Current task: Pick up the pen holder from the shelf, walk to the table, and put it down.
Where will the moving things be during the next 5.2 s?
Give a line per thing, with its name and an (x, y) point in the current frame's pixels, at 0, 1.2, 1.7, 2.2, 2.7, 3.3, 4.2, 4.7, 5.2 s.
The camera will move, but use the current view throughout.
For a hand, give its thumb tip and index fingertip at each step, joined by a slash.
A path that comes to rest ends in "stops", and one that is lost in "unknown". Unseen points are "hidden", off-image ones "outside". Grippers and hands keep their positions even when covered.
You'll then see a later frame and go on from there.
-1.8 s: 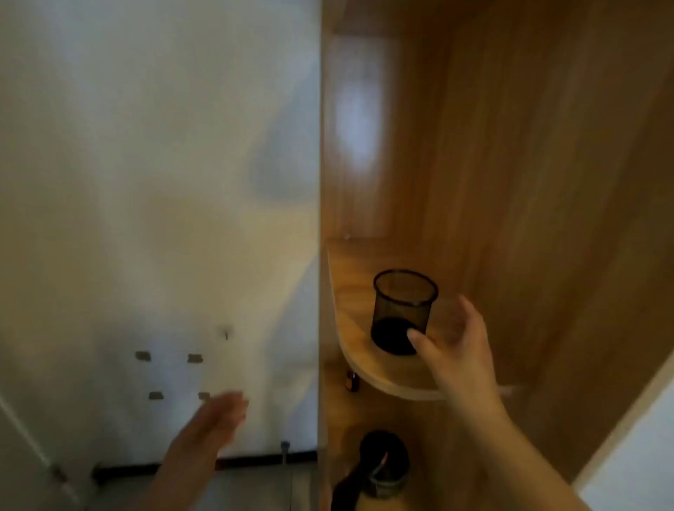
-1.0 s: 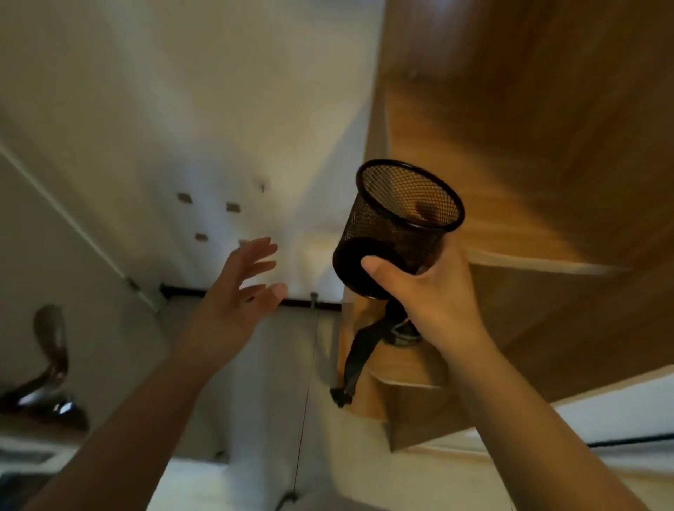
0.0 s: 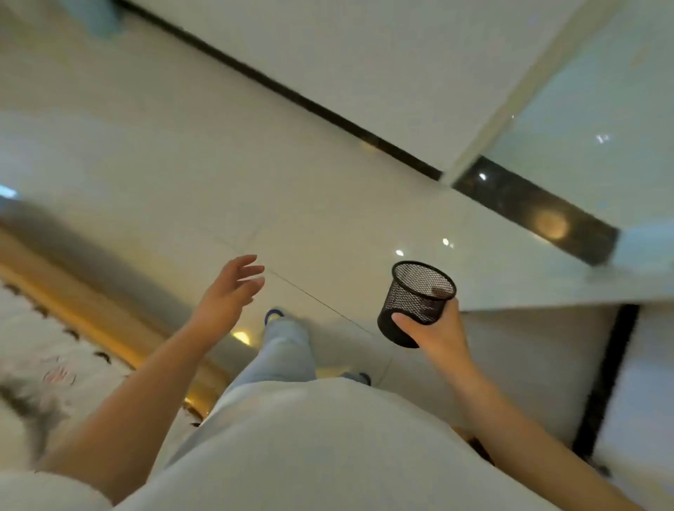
black mesh pen holder: (416, 303) outside outside outside outside outside outside outside outside
left hand: (263, 278)/(259, 255) outside outside outside outside outside outside outside outside
right hand: (393, 315)/(425, 292) outside outside outside outside outside outside outside outside

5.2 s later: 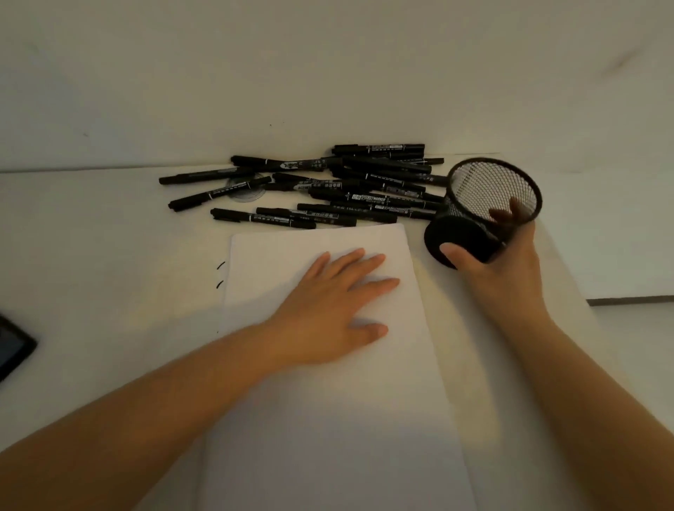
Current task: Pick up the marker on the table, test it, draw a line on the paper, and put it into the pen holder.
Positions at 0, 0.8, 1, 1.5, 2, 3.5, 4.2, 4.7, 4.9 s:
black marker: (345, 213) (345, 213) (310, 207) (317, 178) (315, 249) (318, 277) (296, 218) (307, 221) (320, 213)
left hand: (383, 322)/(398, 272) (282, 342)/(299, 294) (281, 344)/(299, 294) (281, 336)/(292, 287) (255, 286)/(256, 268) (244, 324)/(246, 327) (235, 278)/(245, 265) (235, 276)/(245, 266) (234, 276)/(239, 269)
right hand: (442, 245)/(499, 200) (336, 232)/(329, 220) (329, 209)/(324, 200) (327, 193)/(334, 185) (320, 232)/(318, 253) (286, 264)/(273, 299) (266, 217)/(264, 224) (275, 219)/(274, 226) (289, 209)/(282, 220)

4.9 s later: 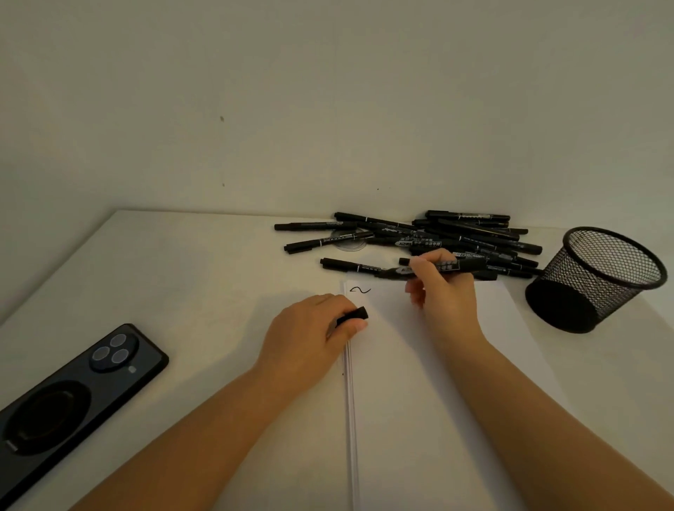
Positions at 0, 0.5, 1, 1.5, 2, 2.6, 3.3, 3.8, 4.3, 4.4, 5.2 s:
black marker: (432, 268) (414, 282) (405, 300) (414, 306) (413, 304) (444, 294) (632, 245) (605, 267) (589, 259) stops
black marker: (404, 241) (404, 241) (404, 241) (404, 241) (404, 241) (404, 241) (415, 242) (410, 235) (503, 205) (536, 233) (532, 282)
left hand: (361, 316)/(357, 312) (359, 314)/(357, 317) (374, 317)/(369, 323) (371, 324)/(376, 342) (368, 323)/(384, 334) (434, 280)/(423, 275) (394, 239)/(392, 229) (391, 232)/(385, 227) (465, 230)/(467, 224) (483, 256)/(487, 247) (328, 315)/(339, 338)
right hand: (411, 260)/(411, 268) (396, 272)/(398, 287) (385, 278)/(386, 305) (388, 295)/(390, 316) (381, 288)/(384, 314) (444, 301)/(438, 282) (646, 232)/outside (626, 242)/(630, 234) (543, 218)/(540, 222) (512, 226)/(509, 231) (505, 265)/(503, 283)

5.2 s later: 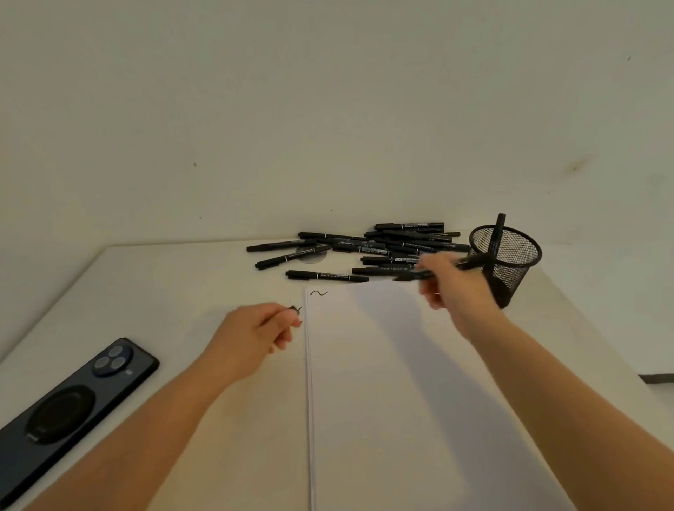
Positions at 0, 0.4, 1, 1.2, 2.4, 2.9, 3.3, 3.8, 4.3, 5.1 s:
black marker: (442, 270) (376, 264) (385, 267) (390, 264) (363, 295) (368, 302) (363, 302) (320, 292) (402, 263) (518, 229)
left hand: (289, 311)/(298, 328) (326, 317)/(330, 312) (327, 315)/(329, 312) (325, 314)/(329, 314) (333, 313)/(335, 314) (331, 322)/(341, 338) (330, 323)/(342, 331) (289, 284)/(293, 285) (345, 245)/(352, 242) (283, 242)/(284, 237)
right hand: (423, 259)/(420, 273) (361, 266)/(357, 271) (370, 270)/(365, 275) (371, 266)/(367, 264) (345, 277)/(340, 301) (340, 295)/(343, 315) (334, 296)/(337, 316) (350, 292)/(345, 292) (391, 257)/(392, 250) (515, 215)/(520, 205)

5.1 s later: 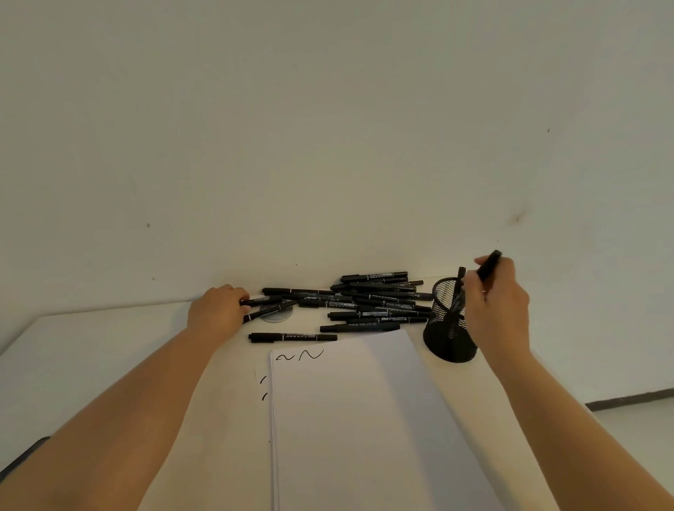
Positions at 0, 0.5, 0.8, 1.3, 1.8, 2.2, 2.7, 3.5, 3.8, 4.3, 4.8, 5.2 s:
black marker: (474, 284) (452, 300) (447, 301) (458, 304) stops
black marker: (251, 302) (248, 297) (279, 296) (341, 348) (354, 395) (367, 402) (412, 346) (359, 333) (377, 324) (384, 353) (370, 364) (368, 381)
left hand: (244, 301)/(246, 295) (245, 296)/(242, 294) (274, 296)/(274, 289) (330, 359)/(336, 348) (329, 401)/(334, 395) (330, 417)/(335, 427) (286, 392)/(289, 423) (328, 385)/(329, 384) (329, 387)/(330, 387) (333, 392)/(331, 394) (329, 398)/(330, 403) (341, 399)/(341, 402)
right hand: (470, 272)/(473, 262) (442, 290)/(450, 286) (439, 292)/(445, 279) (370, 329)/(365, 338) (359, 355)/(355, 378) (357, 377)/(360, 403) (396, 326)/(398, 345) (351, 329)/(346, 336) (368, 316)/(366, 322) (378, 338)/(368, 353) (355, 355)/(352, 370) (357, 356)/(355, 385)

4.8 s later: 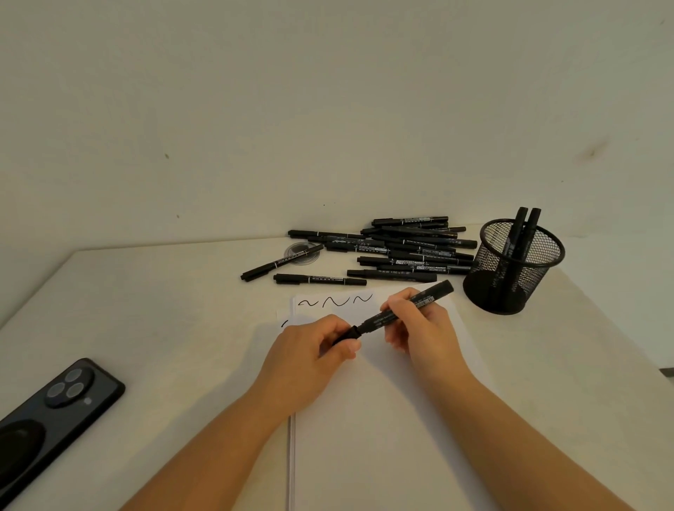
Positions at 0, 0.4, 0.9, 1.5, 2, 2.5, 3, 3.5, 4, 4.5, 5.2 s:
black marker: (404, 308) (402, 324) (415, 329) (381, 315) (386, 309) (567, 190) (566, 223) (560, 237) (579, 246) stops
black marker: (392, 275) (392, 275) (392, 275) (392, 275) (392, 275) (392, 275) (396, 273) (414, 250) (467, 266) (474, 299) (553, 288)
left hand: (357, 341)/(358, 346) (370, 343)/(370, 345) (375, 347)/(373, 369) (347, 324)/(354, 324) (372, 290)/(361, 298) (385, 258)/(384, 254) (383, 268)/(376, 259) (388, 250)/(381, 246) (421, 284)/(435, 283) (408, 317)/(415, 345) (328, 340)/(328, 370)
right hand: (387, 299)/(383, 313) (389, 300)/(386, 329) (396, 312)/(400, 339) (389, 292)/(390, 317) (373, 317)/(372, 305) (531, 195)/(541, 180) (536, 228)/(574, 175) (532, 236)/(538, 205) (474, 245)/(458, 262) (432, 283)/(433, 309) (493, 276)/(503, 301)

